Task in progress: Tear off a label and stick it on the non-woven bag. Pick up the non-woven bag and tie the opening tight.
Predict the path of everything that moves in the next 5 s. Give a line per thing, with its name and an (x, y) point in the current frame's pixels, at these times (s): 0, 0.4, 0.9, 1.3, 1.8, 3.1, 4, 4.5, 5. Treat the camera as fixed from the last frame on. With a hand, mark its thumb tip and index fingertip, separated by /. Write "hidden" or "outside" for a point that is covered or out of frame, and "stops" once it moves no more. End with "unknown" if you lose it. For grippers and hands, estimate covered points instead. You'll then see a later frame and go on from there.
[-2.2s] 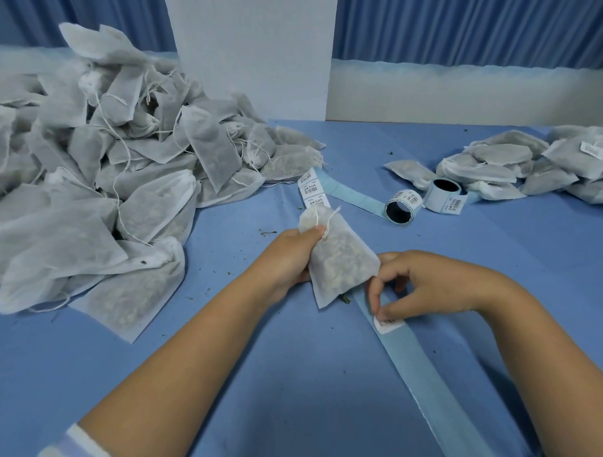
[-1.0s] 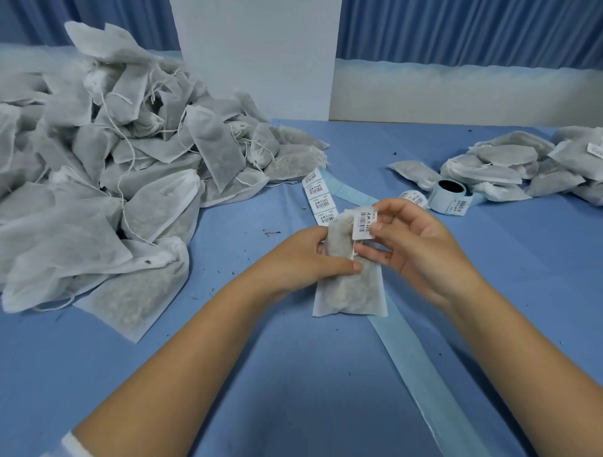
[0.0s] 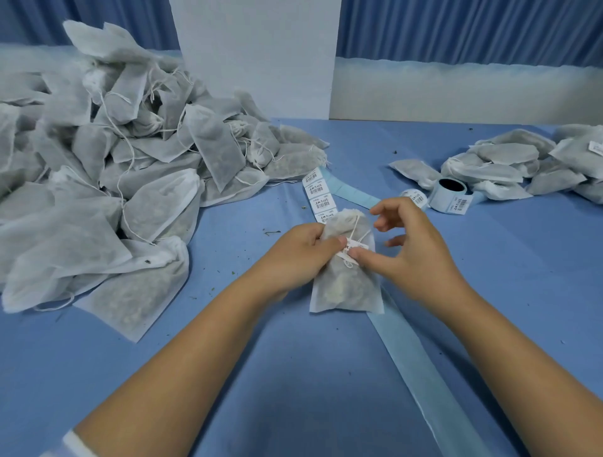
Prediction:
white non-woven drawstring bag: (347, 269) (360, 258) (341, 241) (387, 167) (572, 219) stops
white barcode label: (352, 251) (361, 238) (339, 218) (394, 154) hidden hidden (601, 216) stops
white non-woven drawstring bag: (160, 203) (160, 203) (160, 203) (160, 203) (160, 203) (316, 246) (277, 285) (293, 275) (291, 287)
left hand: (344, 236)/(337, 251) (350, 224)/(349, 232) (329, 213)/(330, 228) (287, 194)/(311, 234) (261, 220)/(262, 209) (326, 245)/(329, 252) (341, 263)/(342, 270) (345, 227)/(349, 228) (353, 252)/(346, 263)
right hand: (350, 251)/(370, 215) (362, 230)/(350, 240) (357, 231)/(367, 218) (380, 212)/(386, 188) (342, 244)/(328, 224) (337, 249)/(330, 224) (354, 238)/(352, 235) (345, 250)/(336, 248) (352, 242)/(348, 238)

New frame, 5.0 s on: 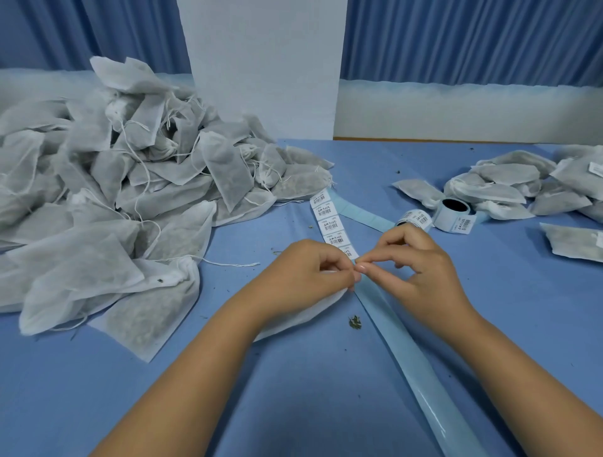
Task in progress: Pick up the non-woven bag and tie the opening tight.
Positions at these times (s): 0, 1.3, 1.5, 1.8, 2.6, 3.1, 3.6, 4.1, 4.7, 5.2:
white non-woven drawstring bag: (301, 308) (298, 308) (299, 310) (299, 311) (301, 308) (304, 311) (306, 322) (314, 327) (294, 306) (332, 298)
left hand: (361, 273)/(353, 284) (352, 257)/(352, 261) (350, 263)/(352, 271) (346, 263)/(349, 271) (354, 256)/(362, 261) (349, 267)/(361, 279) (353, 262)/(353, 274) (364, 252)/(364, 262) (326, 252)/(311, 264) (331, 234)/(336, 254)
right hand: (359, 263)/(356, 260) (363, 270)/(369, 266) (350, 275)/(364, 265) (352, 271)/(348, 266) (359, 269)/(354, 265) (359, 262)/(354, 265) (372, 249)/(366, 253) (379, 243)/(373, 251) (372, 242)/(368, 246) (336, 273)/(334, 269)

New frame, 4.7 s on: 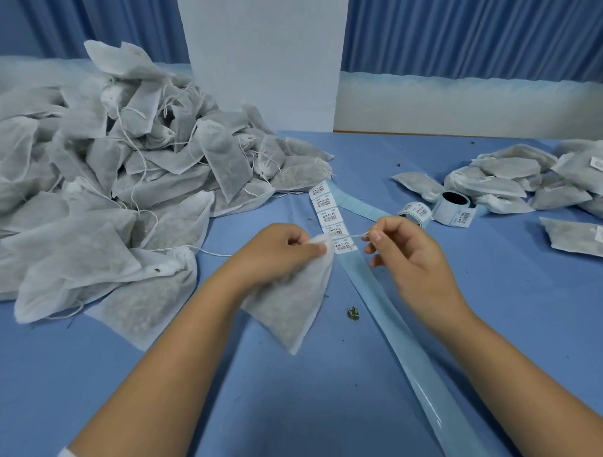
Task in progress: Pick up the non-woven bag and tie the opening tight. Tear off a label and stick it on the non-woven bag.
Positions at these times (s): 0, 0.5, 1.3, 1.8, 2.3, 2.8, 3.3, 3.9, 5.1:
white non-woven drawstring bag: (292, 297) (330, 289) (310, 296) (315, 304) (314, 304) (313, 297) (324, 283) (328, 260) (323, 258)
white barcode label: (344, 245) (344, 245) (344, 245) (339, 245) (337, 245) (353, 219) (340, 190) (367, 185) (358, 180)
left hand: (325, 243)/(310, 255) (329, 225)/(335, 245) (326, 250)/(314, 267) (332, 261)/(326, 275) (333, 260)/(327, 274) (330, 252)/(314, 266) (342, 246)/(337, 252) (333, 246)/(325, 254) (324, 231)/(309, 247)
right hand: (371, 233)/(367, 237) (335, 264)/(332, 261) (343, 249)/(340, 233) (340, 249)/(343, 238) (345, 246)/(347, 244) (364, 220)/(364, 219) (336, 224)/(342, 199) (368, 199)/(374, 192) (332, 233)/(350, 188)

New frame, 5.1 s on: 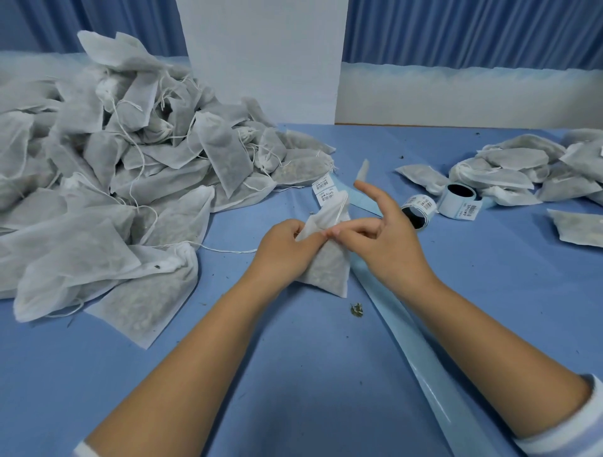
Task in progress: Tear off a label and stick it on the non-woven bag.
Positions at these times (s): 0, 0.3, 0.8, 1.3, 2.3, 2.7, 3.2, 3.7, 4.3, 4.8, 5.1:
white non-woven drawstring bag: (326, 253) (328, 253) (323, 261) (336, 261) (326, 254) (326, 254) (330, 260) (334, 268) (333, 273) (334, 274) (330, 269)
white barcode label: (363, 172) (365, 165) (364, 162) (402, 155) (400, 139) (380, 152) (389, 153) (375, 180) (334, 228) (339, 232) (335, 235)
left hand: (327, 225)/(312, 242) (329, 217)/(327, 235) (323, 222)/(318, 245) (342, 229)/(336, 246) (337, 225)/(334, 234) (317, 211)/(317, 237) (335, 228)/(330, 244) (337, 244)/(337, 248) (338, 246)/(333, 244) (344, 249)/(340, 239) (328, 222)/(332, 238)
right hand: (335, 227)/(354, 181) (329, 233)/(351, 177) (332, 234)/(350, 171) (342, 217)/(386, 161) (343, 221)/(384, 150) (334, 233)/(363, 165) (345, 226)/(371, 163) (373, 193)/(379, 186) (340, 229)/(347, 226) (343, 235)/(350, 229) (338, 235)/(349, 221)

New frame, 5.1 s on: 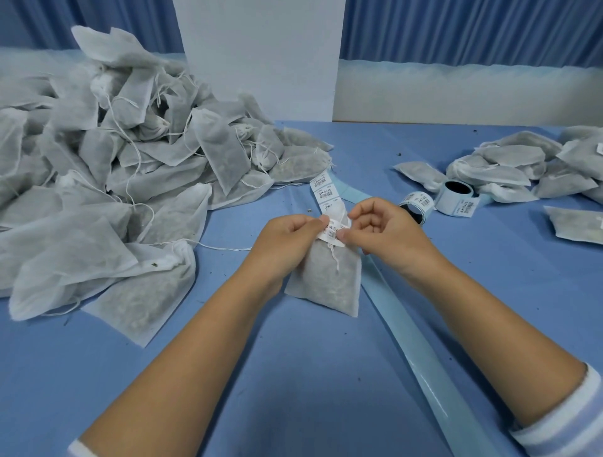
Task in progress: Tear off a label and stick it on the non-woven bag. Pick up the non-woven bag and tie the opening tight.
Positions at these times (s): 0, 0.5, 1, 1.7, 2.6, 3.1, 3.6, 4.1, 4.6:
white non-woven drawstring bag: (328, 267) (335, 259) (307, 242) (451, 156) stops
white barcode label: (333, 232) (330, 218) (297, 210) hidden hidden hidden hidden hidden hidden
white non-woven drawstring bag: (220, 151) (220, 151) (220, 151) (220, 151) (288, 190) (306, 242) (306, 234) (298, 236) (285, 229)
left hand: (326, 219)/(330, 235) (320, 206)/(326, 226) (281, 204)/(286, 219) (245, 192)/(241, 171) (268, 206)/(274, 191) (315, 245)/(314, 220) (319, 241)/(325, 196) (312, 241)/(309, 183) (287, 231)/(303, 202)
right hand: (336, 232)/(347, 218) (333, 223)/(324, 228) (320, 257)/(324, 251) (336, 235)/(324, 217) (337, 236)/(332, 209) (325, 248)/(320, 242) (335, 219)/(330, 221) (349, 222)/(347, 203) (332, 252)/(321, 256)

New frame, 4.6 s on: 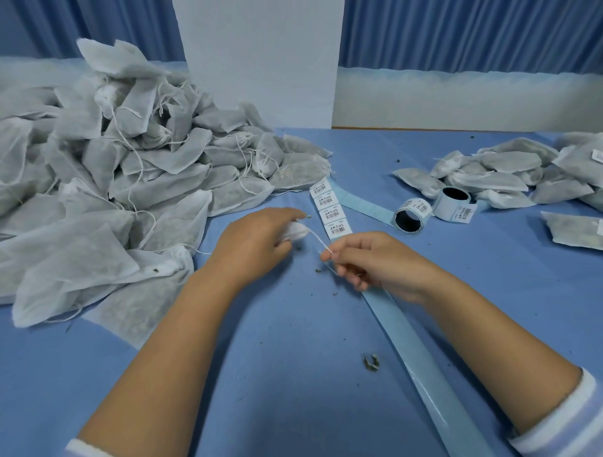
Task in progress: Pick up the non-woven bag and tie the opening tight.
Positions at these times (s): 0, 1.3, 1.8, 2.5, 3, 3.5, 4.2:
white non-woven drawstring bag: (285, 236) (285, 281) (285, 274) (284, 283) (281, 281) (281, 280) (287, 281)
left hand: (287, 238)/(303, 208) (331, 250)/(336, 262) (319, 233)/(330, 245) (325, 238)/(327, 244) (321, 236)/(324, 243) (323, 233)/(331, 237) (316, 219)/(321, 235)
right hand: (332, 258)/(320, 262) (333, 236)/(330, 232) (327, 244)/(338, 236) (324, 249)/(337, 239) (329, 238)/(325, 242) (330, 242)/(331, 238) (332, 231)/(330, 229)

